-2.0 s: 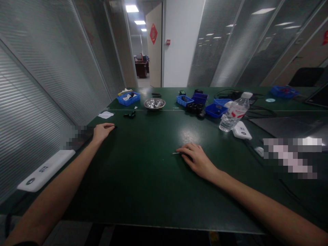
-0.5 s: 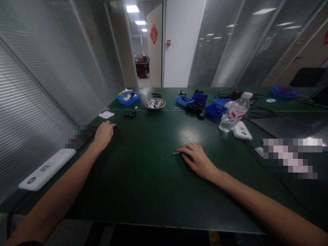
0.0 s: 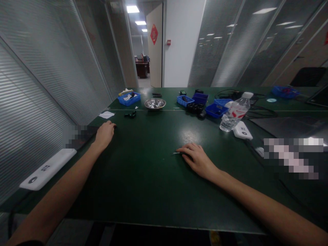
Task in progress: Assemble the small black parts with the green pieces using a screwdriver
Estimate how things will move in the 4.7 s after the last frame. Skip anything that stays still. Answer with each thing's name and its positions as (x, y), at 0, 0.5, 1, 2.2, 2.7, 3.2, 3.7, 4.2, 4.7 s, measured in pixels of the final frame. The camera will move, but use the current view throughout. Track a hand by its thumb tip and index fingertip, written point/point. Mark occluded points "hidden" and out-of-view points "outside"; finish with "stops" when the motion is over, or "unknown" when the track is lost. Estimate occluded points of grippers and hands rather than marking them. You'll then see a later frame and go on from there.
small black plastic part: (115, 126) (115, 126) (157, 144) (170, 162) (170, 164) (170, 163) (171, 166) (171, 168) (173, 185)
left hand: (114, 128)/(117, 126) (114, 128)/(116, 127) (152, 145)/(157, 142) (167, 164)/(170, 157) (169, 169)/(171, 163) (170, 170)/(172, 161) (167, 173)/(170, 166) (166, 173)/(171, 167) (157, 189)/(161, 196)
right hand: (185, 155)/(177, 152) (185, 155)/(177, 151) (184, 157)/(177, 150) (176, 170)/(173, 164) (176, 171)/(172, 166) (176, 170)/(172, 163) (177, 175)/(173, 164) (177, 175)/(175, 168) (181, 193)/(175, 194)

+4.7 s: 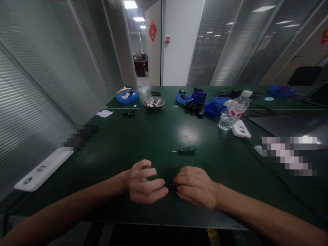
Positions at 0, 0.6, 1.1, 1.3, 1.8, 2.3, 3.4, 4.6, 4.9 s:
green-handled screwdriver: (184, 150) (184, 150) (184, 150) (184, 150) (184, 150) (184, 150) (178, 159) stops
small black plastic part: (172, 186) (171, 183) (173, 171) (172, 169) (171, 168) (170, 169) (162, 156) stops
left hand: (156, 190)/(160, 196) (159, 189)/(163, 191) (161, 178)/(170, 178) (163, 174)/(170, 176) (163, 170)/(169, 167) (164, 172)/(169, 169) (160, 160)/(163, 155) (161, 160)/(165, 157) (161, 160)/(165, 157)
right hand: (180, 195)/(175, 196) (179, 191)/(175, 189) (175, 180)/(178, 173) (175, 177)/(177, 172) (175, 177)/(175, 171) (175, 177)/(176, 172) (180, 161)/(174, 156) (180, 163)/(173, 159) (180, 163)/(174, 159)

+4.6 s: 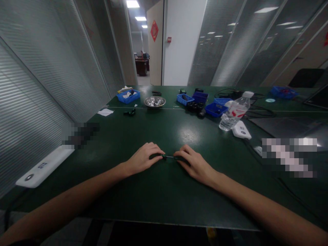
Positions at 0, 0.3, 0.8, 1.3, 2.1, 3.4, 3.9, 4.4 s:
green-handled screwdriver: (179, 158) (179, 158) (176, 159) (177, 154) (181, 150) stops
small black plastic part: (164, 156) (164, 156) (165, 157) (164, 157) (163, 153) (114, 120) stops
tiny green piece: hidden hidden (166, 158) (152, 146) (131, 128) (131, 128) (131, 128) hidden
right hand: (181, 162)/(174, 157) (181, 161)/(174, 158) (178, 163)/(171, 158) (179, 158)/(173, 153) (184, 153)/(178, 147) (185, 154)/(178, 148) stops

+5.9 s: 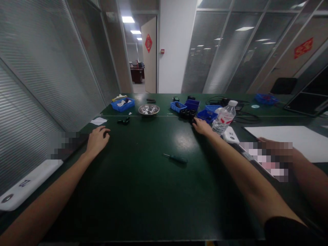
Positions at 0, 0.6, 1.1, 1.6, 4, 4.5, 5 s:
round black and yellow object: (194, 121) (185, 132) (173, 155) (169, 160) (197, 125) stops
left hand: (108, 134)/(110, 131) (156, 143)/(158, 140) (167, 156)/(168, 147) (163, 161)/(171, 153) unknown
right hand: (194, 124)/(194, 119) (181, 136)/(184, 129) (177, 159)/(177, 149) (173, 158)/(168, 152) (195, 139)/(192, 137) stops

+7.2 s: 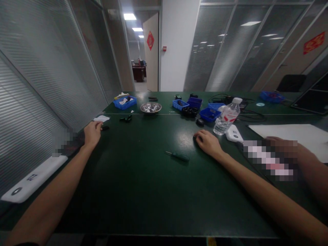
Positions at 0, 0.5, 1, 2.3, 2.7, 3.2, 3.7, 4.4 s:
small black plastic part: (106, 128) (106, 128) (107, 127) (107, 128) (108, 128) (108, 129) (128, 123) (166, 169)
left hand: (102, 124)/(104, 123) (103, 125)/(103, 123) (105, 126)/(106, 125) (106, 128)/(106, 127) (108, 130)/(109, 129) (107, 130)/(108, 129) (127, 126)/(127, 124) (159, 176)/(164, 173)
right hand: (198, 138)/(195, 137) (198, 138)/(195, 137) (198, 138)/(195, 137) (198, 138)/(195, 137) (198, 139)/(195, 138) (198, 139)/(195, 138) (195, 138)/(191, 137) (167, 172)/(165, 168)

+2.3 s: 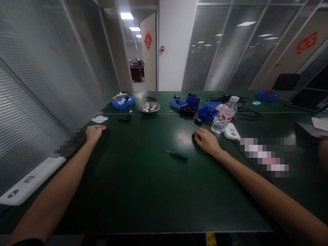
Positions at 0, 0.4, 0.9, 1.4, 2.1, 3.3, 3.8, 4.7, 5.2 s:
small black plastic part: (106, 128) (106, 128) (106, 129) (126, 122) (165, 166) (164, 169) (163, 165) (165, 168) (165, 169)
left hand: (105, 128)/(104, 127) (107, 130)/(107, 129) (106, 130)/(107, 129) (125, 125)/(126, 123) (159, 174)/(164, 171) (162, 175)/(163, 172) (162, 169)/(161, 167) (161, 174)/(165, 172) (161, 173)/(164, 172)
right hand: (196, 137)/(193, 136) (196, 137)/(193, 136) (196, 137)/(193, 136) (193, 136)/(189, 135) (167, 169)/(164, 166) (166, 175)/(167, 168) (165, 168)/(166, 163) (168, 170)/(164, 169) (169, 170)/(165, 168)

